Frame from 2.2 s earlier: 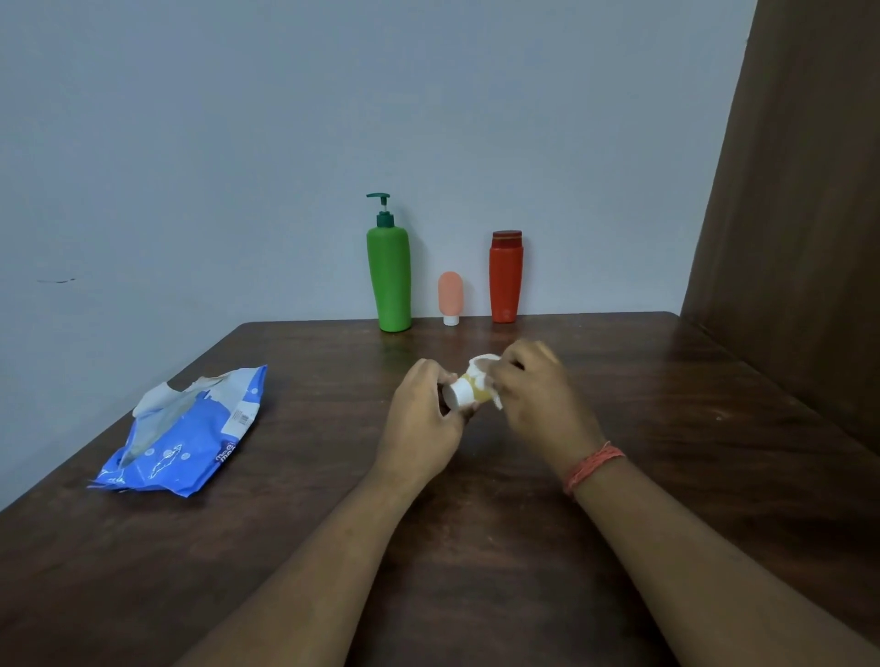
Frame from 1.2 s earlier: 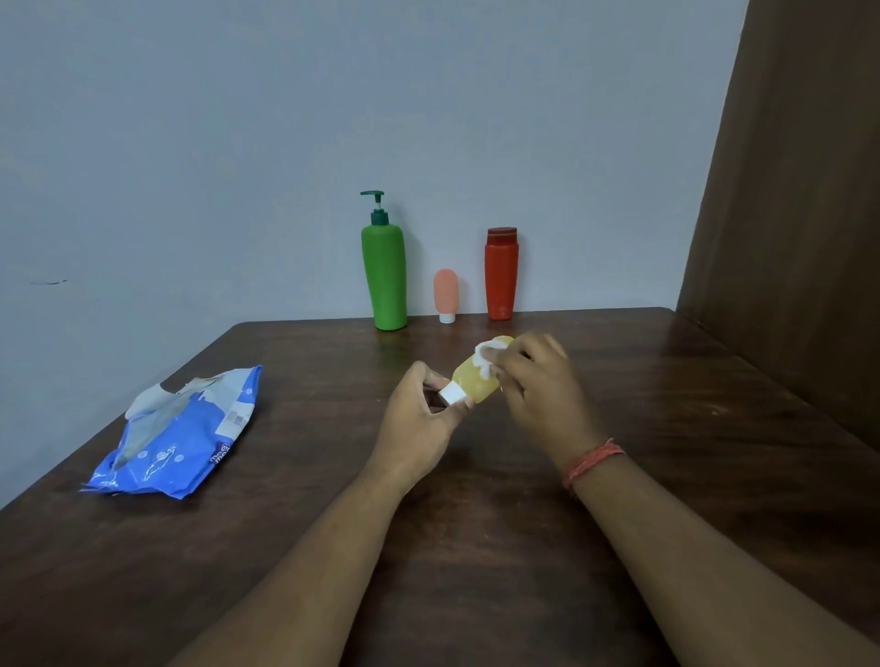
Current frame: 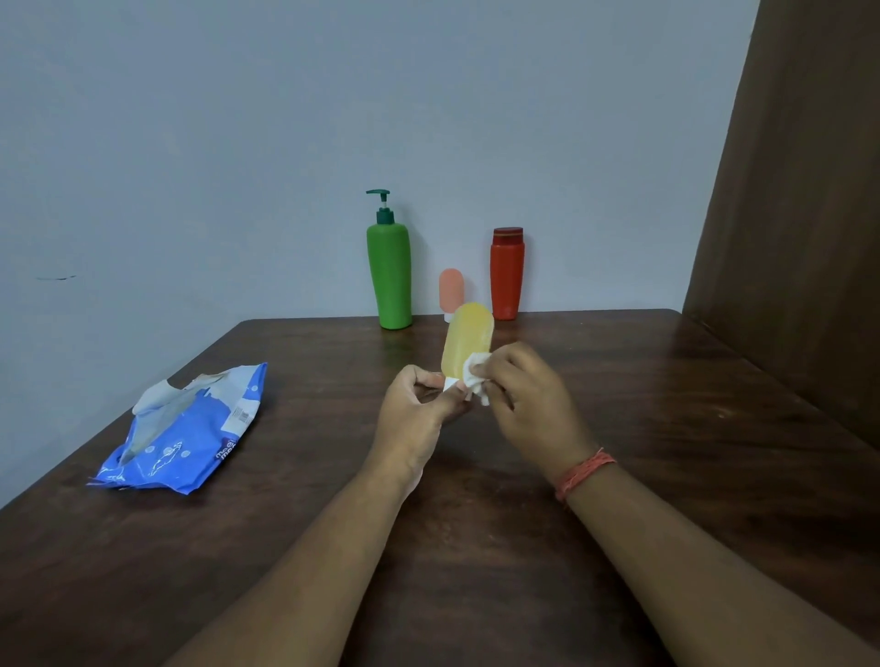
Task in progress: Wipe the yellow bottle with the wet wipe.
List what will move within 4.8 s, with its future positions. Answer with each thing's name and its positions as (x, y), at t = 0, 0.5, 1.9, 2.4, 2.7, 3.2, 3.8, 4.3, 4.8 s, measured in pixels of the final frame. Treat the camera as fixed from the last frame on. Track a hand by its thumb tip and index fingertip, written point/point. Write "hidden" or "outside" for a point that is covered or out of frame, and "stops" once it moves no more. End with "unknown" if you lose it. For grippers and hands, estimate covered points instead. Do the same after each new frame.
small yellow squeeze bottle: (466, 347) (469, 353) (467, 365) (479, 372) (490, 382) (487, 376) (476, 368) (466, 363) (483, 370)
white wet wipe: (476, 373) (489, 364) (486, 387) (507, 366) (514, 348) (513, 347) (496, 371) (485, 378) (502, 358)
left hand: (464, 390)/(444, 388) (466, 392)/(451, 394) (461, 398)/(449, 402) (475, 404)/(457, 408) (479, 415)/(461, 409) (485, 407)/(463, 407) (475, 401)/(453, 405) (461, 399)/(449, 404) (464, 402)/(469, 402)
right hand: (492, 381)/(479, 368) (499, 365)/(492, 358) (485, 385)/(488, 382) (505, 361)/(508, 359) (518, 363)/(512, 351) (514, 357)/(510, 348) (500, 375)/(498, 368) (487, 380)/(488, 377) (504, 363)/(499, 354)

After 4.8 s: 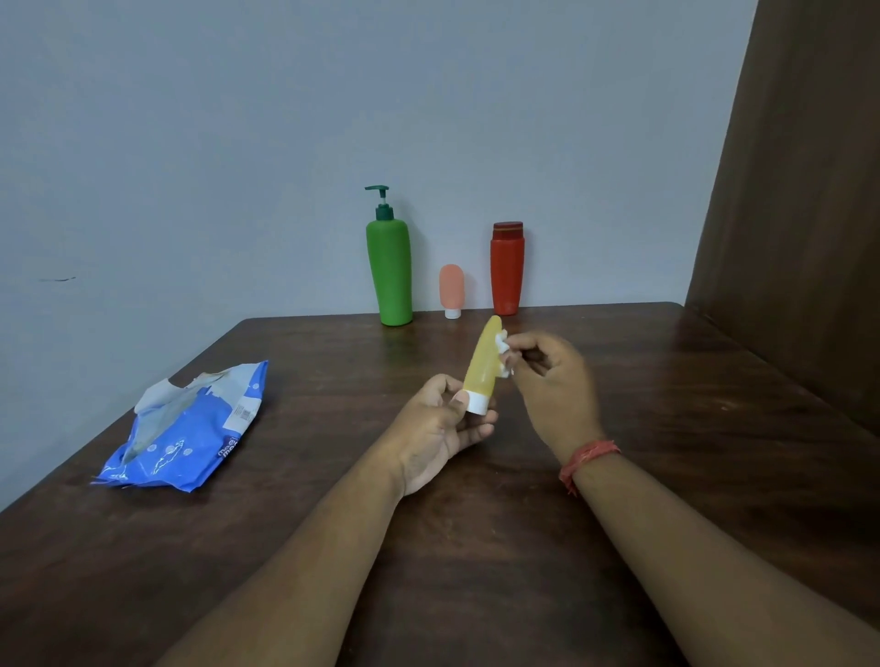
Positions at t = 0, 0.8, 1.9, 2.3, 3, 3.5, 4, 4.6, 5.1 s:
small yellow squeeze bottle: (484, 364) (463, 360) (467, 364) (463, 358) (478, 365) (477, 358) (487, 368) (491, 373) (481, 369)
white wet wipe: (503, 352) (484, 374) (485, 391) (483, 388) (504, 362) (498, 368) (504, 352) (514, 346) (499, 362)
left hand: (465, 397)/(471, 396) (466, 394)/(452, 395) (471, 396)/(444, 398) (469, 392)/(444, 397) (478, 399)/(452, 400) (462, 393)/(461, 396) (466, 393)/(491, 401) stops
right hand: (505, 357)/(500, 348) (484, 383)/(490, 382) (483, 389)/(490, 391) (481, 388)/(490, 388) (500, 361)/(506, 364) (496, 365)/(494, 365) (509, 352)/(503, 351) (518, 354)/(514, 350) (501, 364)/(500, 362)

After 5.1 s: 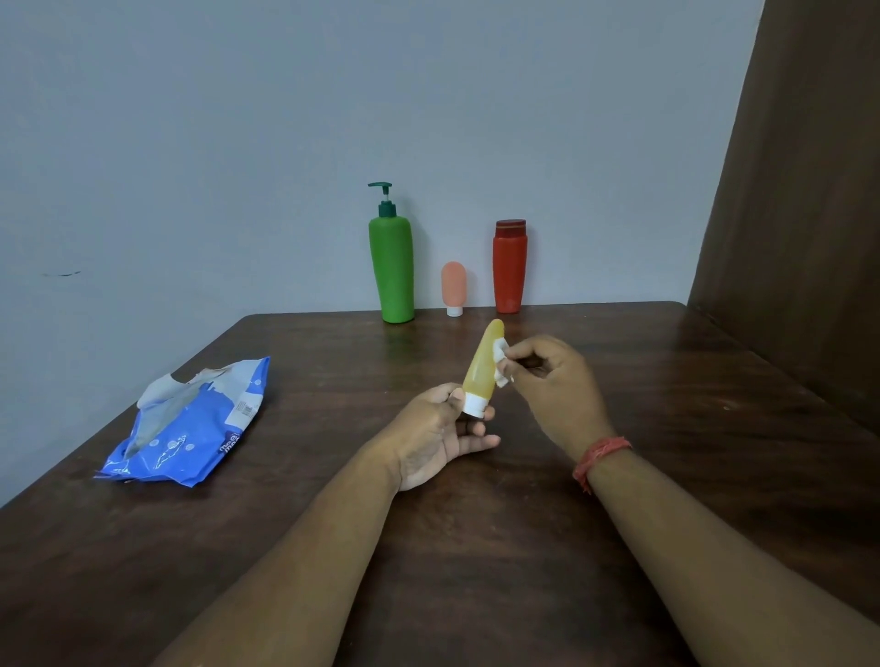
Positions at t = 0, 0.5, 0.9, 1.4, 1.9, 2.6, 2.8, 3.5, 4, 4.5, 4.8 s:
small yellow squeeze bottle: (483, 367) (499, 374) (480, 360) (467, 358) (491, 371) (468, 357) (478, 356) (490, 365) (491, 366) (479, 354) (487, 358)
white wet wipe: (500, 360) (526, 339) (503, 351) (484, 377) (516, 339) (485, 388) (503, 357) (527, 343) (517, 342) (480, 372) (479, 376)
left hand: (469, 391)/(493, 400) (478, 395)/(495, 403) (474, 392)/(471, 393) (472, 397)/(450, 393) (482, 408)/(459, 402) (463, 385)/(450, 390) (470, 388)/(458, 391) (481, 396)/(460, 396) (480, 395)/(458, 394) (477, 386)/(453, 390) (484, 396)/(458, 396)
right hand: (502, 362)/(501, 360) (527, 343)/(524, 337) (505, 357)/(502, 352) (487, 381)/(493, 382) (523, 350)/(518, 337) (484, 387)/(489, 390) (501, 360)/(504, 361) (527, 339)/(527, 332) (519, 354)/(515, 347) (488, 383)/(482, 377) (486, 391)/(479, 382)

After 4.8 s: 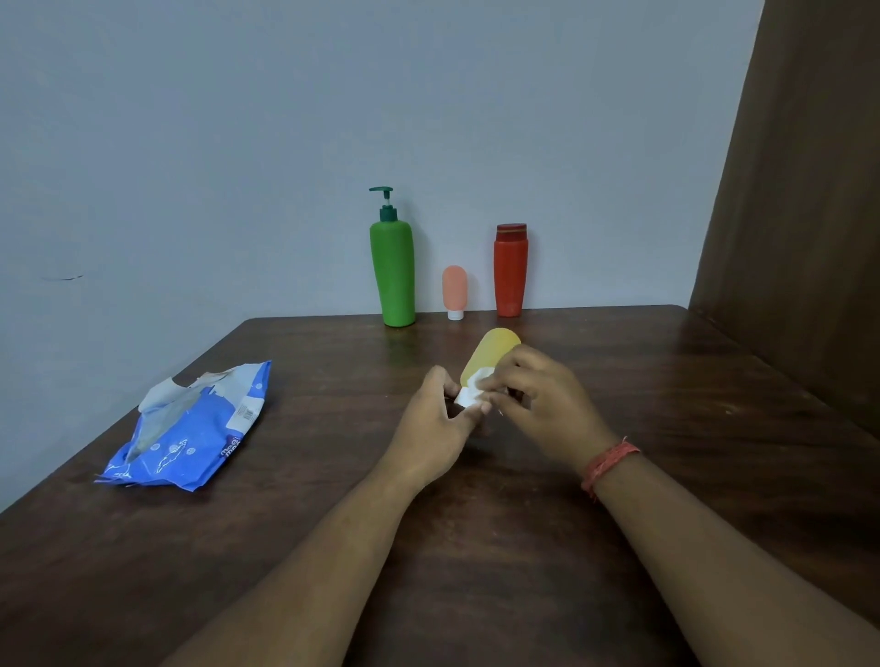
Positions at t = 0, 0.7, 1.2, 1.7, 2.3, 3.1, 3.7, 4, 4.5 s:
small yellow squeeze bottle: (488, 362) (493, 395) (501, 396) (487, 399) (494, 378) (496, 375) (497, 371) (485, 373) (487, 379)
white wet wipe: (480, 380) (484, 376) (504, 381) (483, 383) (509, 362) (525, 355) (534, 359) (526, 355) (518, 363)
left hand: (485, 400)/(459, 400) (488, 411)/(467, 401) (473, 413)/(475, 398) (465, 408)/(469, 393) (480, 401)/(462, 388) (478, 400)/(462, 388) (466, 390)/(466, 377) (459, 389)/(454, 378) (461, 390)/(458, 391)
right hand: (487, 395)/(480, 386) (496, 382)/(485, 374) (515, 371)/(500, 373) (493, 385)/(481, 379) (516, 370)/(510, 366) (530, 355)/(524, 347) (539, 351)/(536, 353) (531, 353)/(527, 349) (525, 364)/(520, 366)

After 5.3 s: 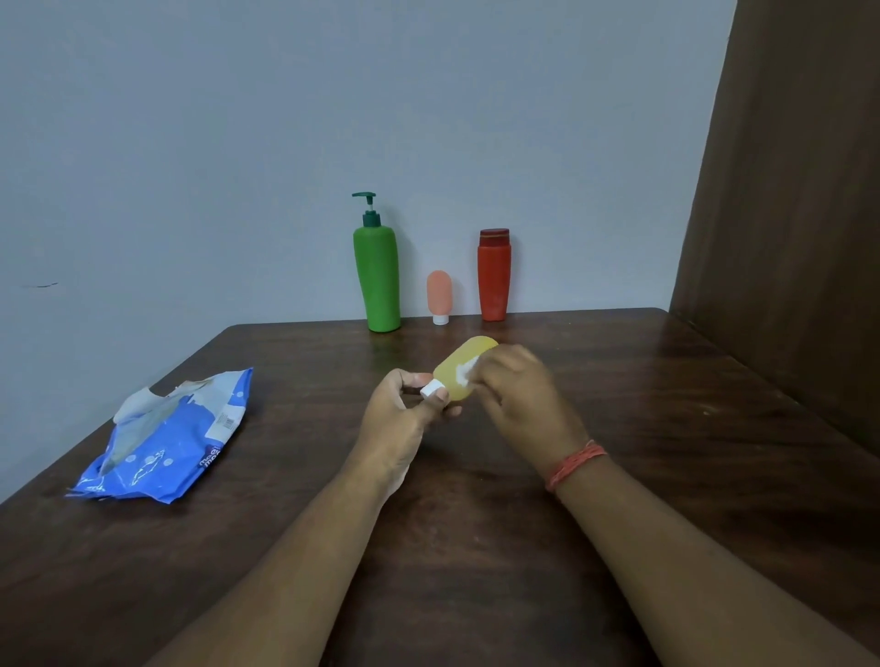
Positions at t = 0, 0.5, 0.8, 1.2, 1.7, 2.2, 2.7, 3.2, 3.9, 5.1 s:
small yellow squeeze bottle: (461, 369) (472, 376) (465, 371) (471, 376) (465, 398) (484, 398) (469, 370) (487, 397) (482, 407) (461, 354)
white wet wipe: (466, 371) (500, 356) (483, 357) (500, 356) (458, 385) (491, 375) (468, 371) (502, 372) (474, 391) (479, 358)
left hand: (445, 394)/(434, 385) (451, 400)/(441, 387) (446, 399)/(436, 386) (452, 400)/(442, 386) (469, 411)/(452, 392) (460, 415)/(454, 387) (467, 396)/(442, 375) (463, 417)/(462, 391) (457, 423)/(468, 405) (450, 379)/(464, 382)
right hand: (477, 388)/(473, 385) (509, 366)/(503, 360) (495, 373)/(488, 366) (509, 368)/(505, 366) (471, 397)/(463, 394) (502, 374)/(489, 370) (478, 386)/(473, 380) (516, 375)/(501, 371) (488, 391)/(474, 392) (482, 359)/(478, 348)

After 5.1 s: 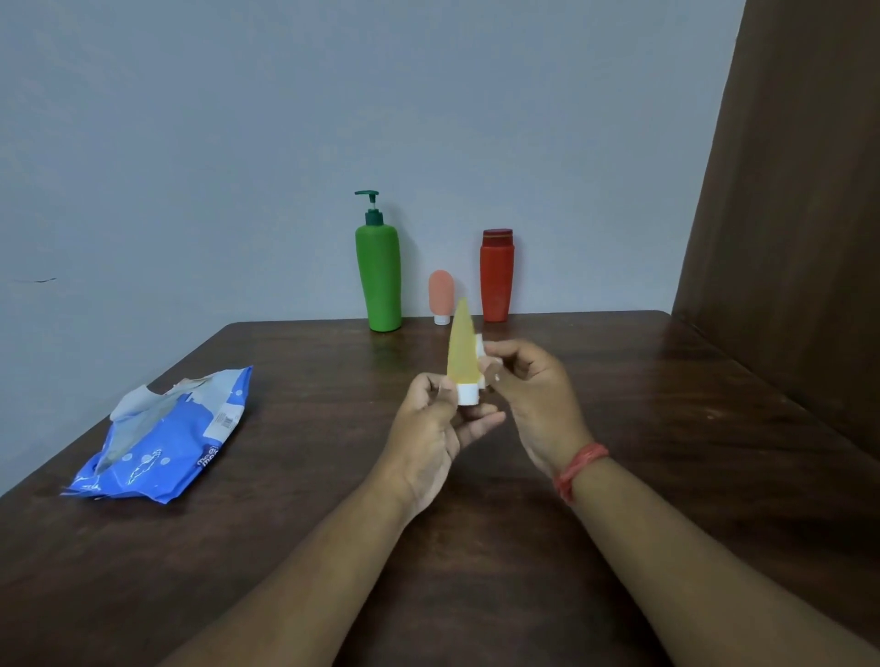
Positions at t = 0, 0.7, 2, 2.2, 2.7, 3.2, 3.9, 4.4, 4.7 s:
small yellow squeeze bottle: (463, 355) (481, 370) (431, 350) (434, 347) (429, 345) (418, 350) (416, 364) (415, 362) (455, 378)
white wet wipe: (481, 359) (511, 346) (443, 382) (453, 375) (447, 373) (450, 386) (466, 388) (464, 391) (522, 361)
left hand: (452, 380)/(466, 384) (467, 406)/(490, 401) (425, 371)/(435, 387) (441, 371)/(448, 381) (429, 380)/(462, 375) (438, 375)/(455, 373) (459, 382)/(451, 374) (450, 385)/(445, 373) (477, 409)/(451, 382)
right hand: (484, 360)/(481, 349) (512, 350)/(507, 339) (455, 397)/(447, 393) (464, 386)/(459, 381) (460, 385)/(450, 376) (458, 382)/(448, 376) (467, 390)/(465, 387) (467, 387)/(467, 387) (531, 357)/(535, 358)

